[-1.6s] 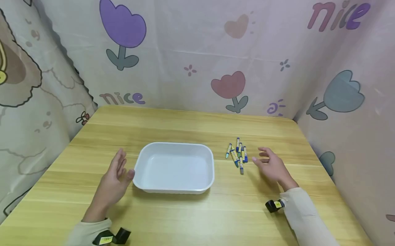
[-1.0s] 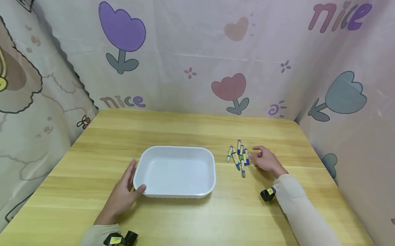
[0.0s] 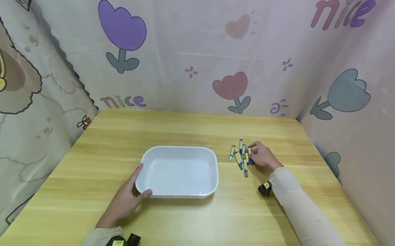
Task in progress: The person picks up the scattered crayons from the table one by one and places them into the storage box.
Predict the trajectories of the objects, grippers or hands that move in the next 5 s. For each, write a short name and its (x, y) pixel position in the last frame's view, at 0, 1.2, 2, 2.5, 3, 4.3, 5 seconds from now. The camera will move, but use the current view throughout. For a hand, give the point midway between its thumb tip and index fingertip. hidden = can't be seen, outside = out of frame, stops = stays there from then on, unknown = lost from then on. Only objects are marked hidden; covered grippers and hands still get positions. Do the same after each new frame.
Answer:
blue crayon with yellow wrapper: (251, 156) (242, 149) (225, 149) (216, 149) (206, 151) (187, 166) (188, 171)
right hand: (247, 151) (237, 145) (219, 143) (208, 143) (197, 147) (176, 165) (179, 170)

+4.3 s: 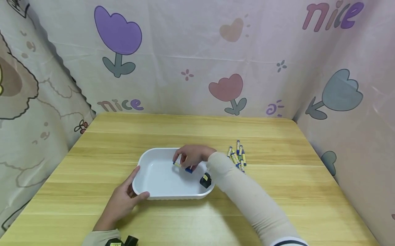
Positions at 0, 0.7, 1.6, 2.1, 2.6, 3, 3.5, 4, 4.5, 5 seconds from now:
gray crayon with yellow wrapper: (244, 158) (244, 158) (244, 158) (244, 158) (244, 158) (244, 158) (244, 158) (245, 160) (245, 155) (238, 151)
right hand: (173, 167) (176, 172) (179, 156) (197, 143) (219, 142) (231, 144) (239, 153) (241, 155) (240, 149) (232, 147)

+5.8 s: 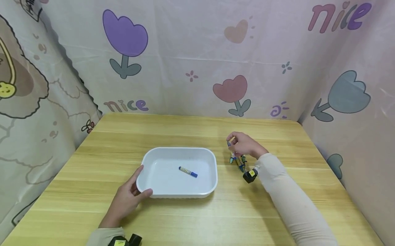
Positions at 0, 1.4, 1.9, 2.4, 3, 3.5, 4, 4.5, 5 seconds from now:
gray crayon with yellow wrapper: (231, 151) (217, 150) (208, 153) (199, 158) (188, 166) (184, 170) (184, 177) (176, 185) (176, 185)
right hand: (224, 145) (207, 144) (198, 147) (188, 153) (177, 162) (177, 169) (176, 173) (180, 162) (196, 149)

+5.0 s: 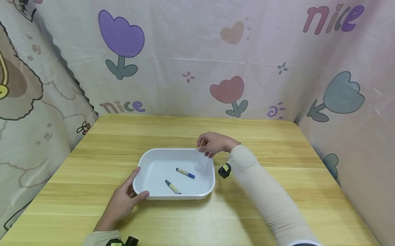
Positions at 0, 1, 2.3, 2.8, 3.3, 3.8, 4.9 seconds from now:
green crayon with yellow wrapper: hidden hidden (242, 155) (239, 152) (232, 150) (226, 148) (209, 148)
right hand: (194, 150) (229, 147) (237, 151) (235, 148) (227, 146) (219, 143) (200, 144)

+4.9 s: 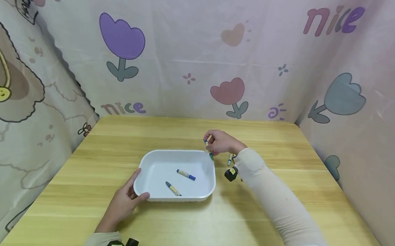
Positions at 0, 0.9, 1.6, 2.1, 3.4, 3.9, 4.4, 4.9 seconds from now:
green crayon with yellow wrapper: (209, 150) (196, 159) (186, 170) (177, 186) stops
right hand: (200, 146) (186, 155) (177, 168) (175, 167) (212, 141) (227, 142) (234, 148) (236, 148)

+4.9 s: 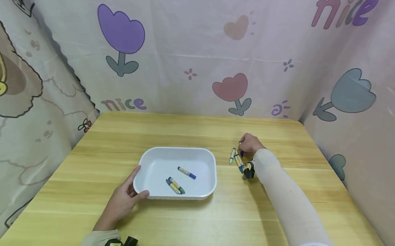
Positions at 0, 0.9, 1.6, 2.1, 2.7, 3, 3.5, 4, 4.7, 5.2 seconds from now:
dark blue crayon with yellow wrapper: (241, 149) (235, 147) (229, 143) (225, 142) (216, 144) (211, 146) (203, 151) (196, 158) (192, 164) (193, 168)
right hand: (238, 146) (231, 142) (224, 138) (220, 138) (209, 138) (203, 140) (193, 146) (186, 155) (184, 157) (195, 146)

